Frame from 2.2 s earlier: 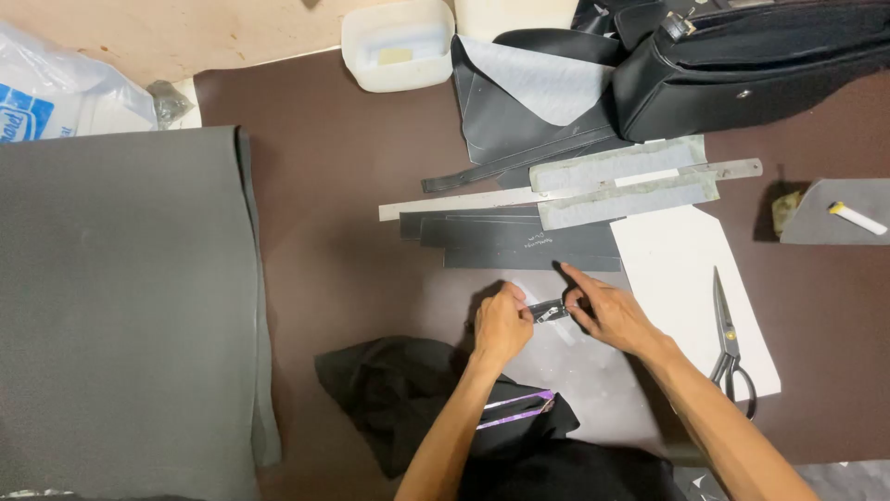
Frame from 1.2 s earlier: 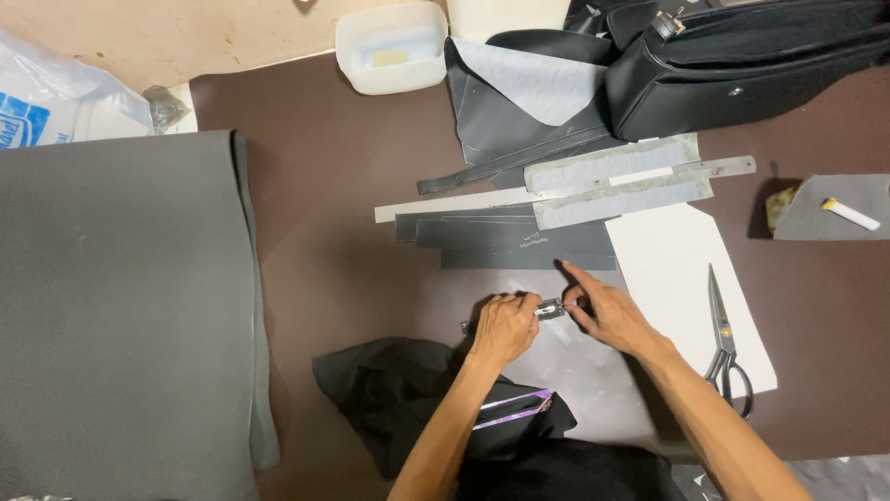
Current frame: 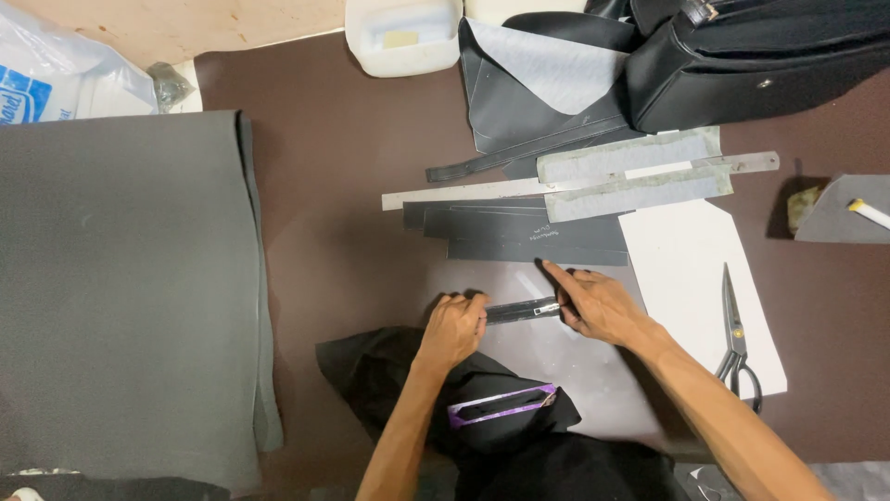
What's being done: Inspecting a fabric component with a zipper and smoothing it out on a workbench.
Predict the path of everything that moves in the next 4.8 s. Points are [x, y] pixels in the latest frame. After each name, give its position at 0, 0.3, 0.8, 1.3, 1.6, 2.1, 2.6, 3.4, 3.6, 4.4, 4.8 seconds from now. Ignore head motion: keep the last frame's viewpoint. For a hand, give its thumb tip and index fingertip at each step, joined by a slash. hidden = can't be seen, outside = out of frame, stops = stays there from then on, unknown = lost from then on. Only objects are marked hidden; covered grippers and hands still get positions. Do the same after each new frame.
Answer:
black fabric panel with zipper slot: [452, 390] [452, 390] [452, 390] [452, 390] [452, 390] [452, 390] [452, 390] [452, 390] [452, 390] [452, 390] [436, 408]
left hand: [477, 319]/[486, 305] [468, 316]/[475, 304] [463, 317]/[466, 307] [465, 322]/[469, 299] [464, 328]/[467, 304] [445, 324]/[444, 327] [486, 359]/[482, 356] [520, 320]/[523, 320] [521, 319]/[520, 316] [444, 345]/[443, 343] [514, 482]/[489, 441]
right hand: [565, 309]/[547, 265] [568, 310]/[554, 262] [571, 310]/[556, 258] [611, 314]/[619, 267] [618, 329]/[625, 318] [610, 344]/[613, 343] [612, 337]/[609, 335] [558, 329]/[547, 319] [557, 329]/[545, 319] [592, 352]/[590, 353] [556, 430]/[549, 421]

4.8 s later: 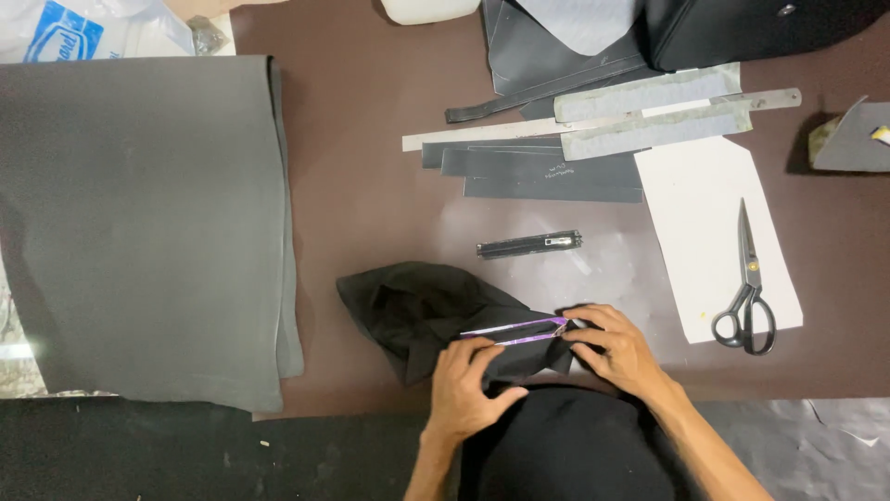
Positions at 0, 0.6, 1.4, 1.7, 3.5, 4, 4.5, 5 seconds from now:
black fabric panel with zipper slot: [452, 323] [484, 342] [499, 323] [518, 313] [578, 394] [553, 298] [549, 288] [542, 284]
left hand: [525, 389]/[502, 350] [417, 346]/[433, 324] [343, 290]/[360, 277] [352, 271]/[378, 270] [429, 414]/[414, 405] [464, 245]/[463, 254] [477, 248]/[459, 227] [483, 262]/[454, 240]
right hand: [568, 344]/[561, 336] [602, 323]/[592, 320] [626, 285]/[624, 274] [668, 252]/[667, 240] [766, 410]/[750, 406] [604, 258]/[615, 247] [590, 247]/[604, 229] [583, 250]/[599, 227]

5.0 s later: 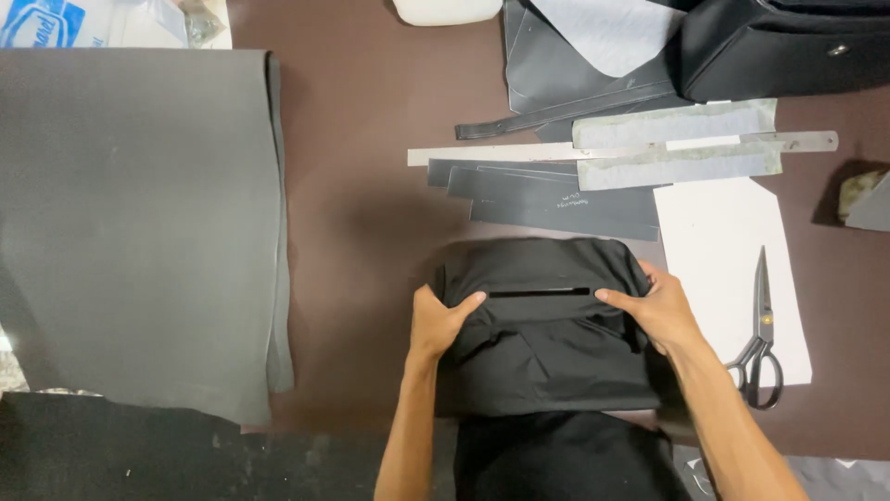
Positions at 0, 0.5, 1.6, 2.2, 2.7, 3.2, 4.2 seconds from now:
left hand: [487, 297]/[458, 267] [488, 277]/[458, 265] stops
right hand: [594, 292]/[611, 266] [588, 272]/[613, 254] stops

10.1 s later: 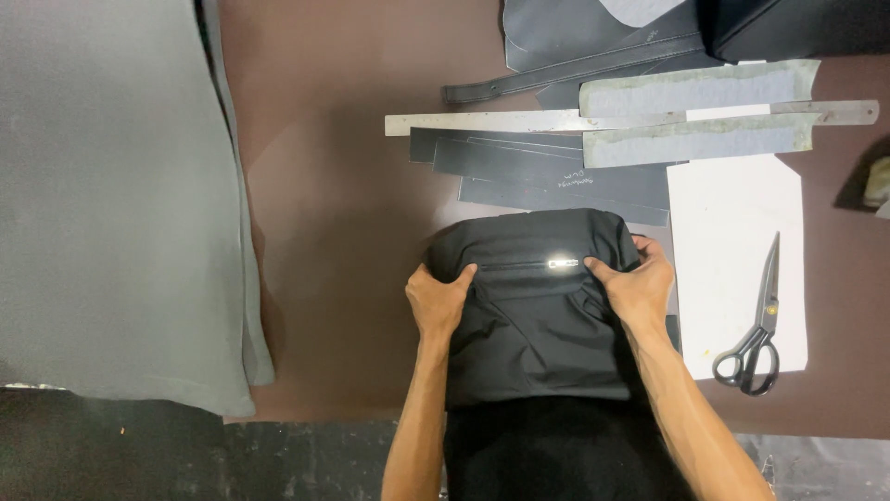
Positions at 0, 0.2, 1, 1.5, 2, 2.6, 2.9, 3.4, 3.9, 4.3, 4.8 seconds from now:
left hand: [472, 266]/[440, 261] [472, 266]/[441, 262] [471, 265]/[441, 258] [470, 269]/[442, 266] [470, 268]/[439, 258] [470, 271]/[413, 236] [475, 264]/[471, 264] [472, 269]/[438, 231] [473, 274]/[403, 214] [498, 266]/[494, 265] [520, 266]/[518, 263]

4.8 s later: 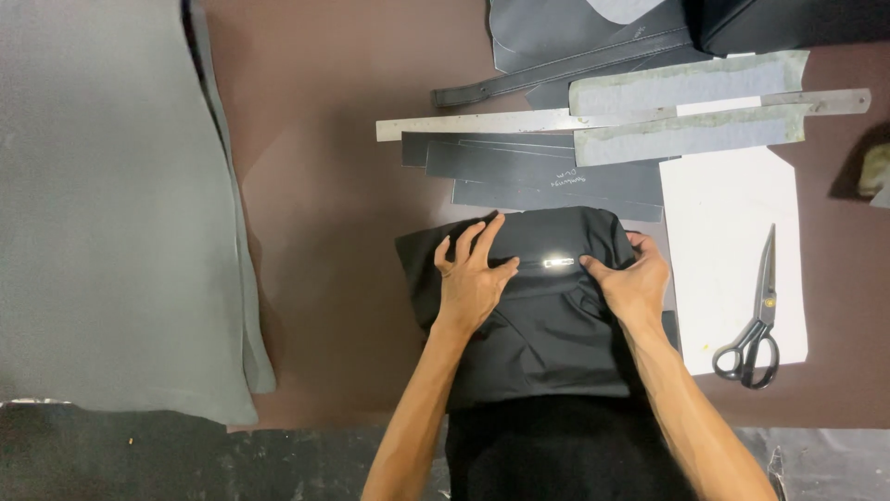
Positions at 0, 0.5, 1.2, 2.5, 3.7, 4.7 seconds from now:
short black zipper with silver pull: [531, 263] [531, 263] [560, 262] [561, 263] [566, 261] [537, 259]
left hand: [516, 268]/[514, 265] [522, 269]/[519, 262] [554, 271]/[548, 264] [550, 269]/[552, 272] [557, 260]/[558, 264] [554, 296]/[568, 281]
right hand: [582, 261]/[617, 244] [582, 262]/[616, 244] [583, 263]/[617, 244] [583, 260]/[616, 242] [583, 265]/[617, 246] [618, 249]/[673, 226]

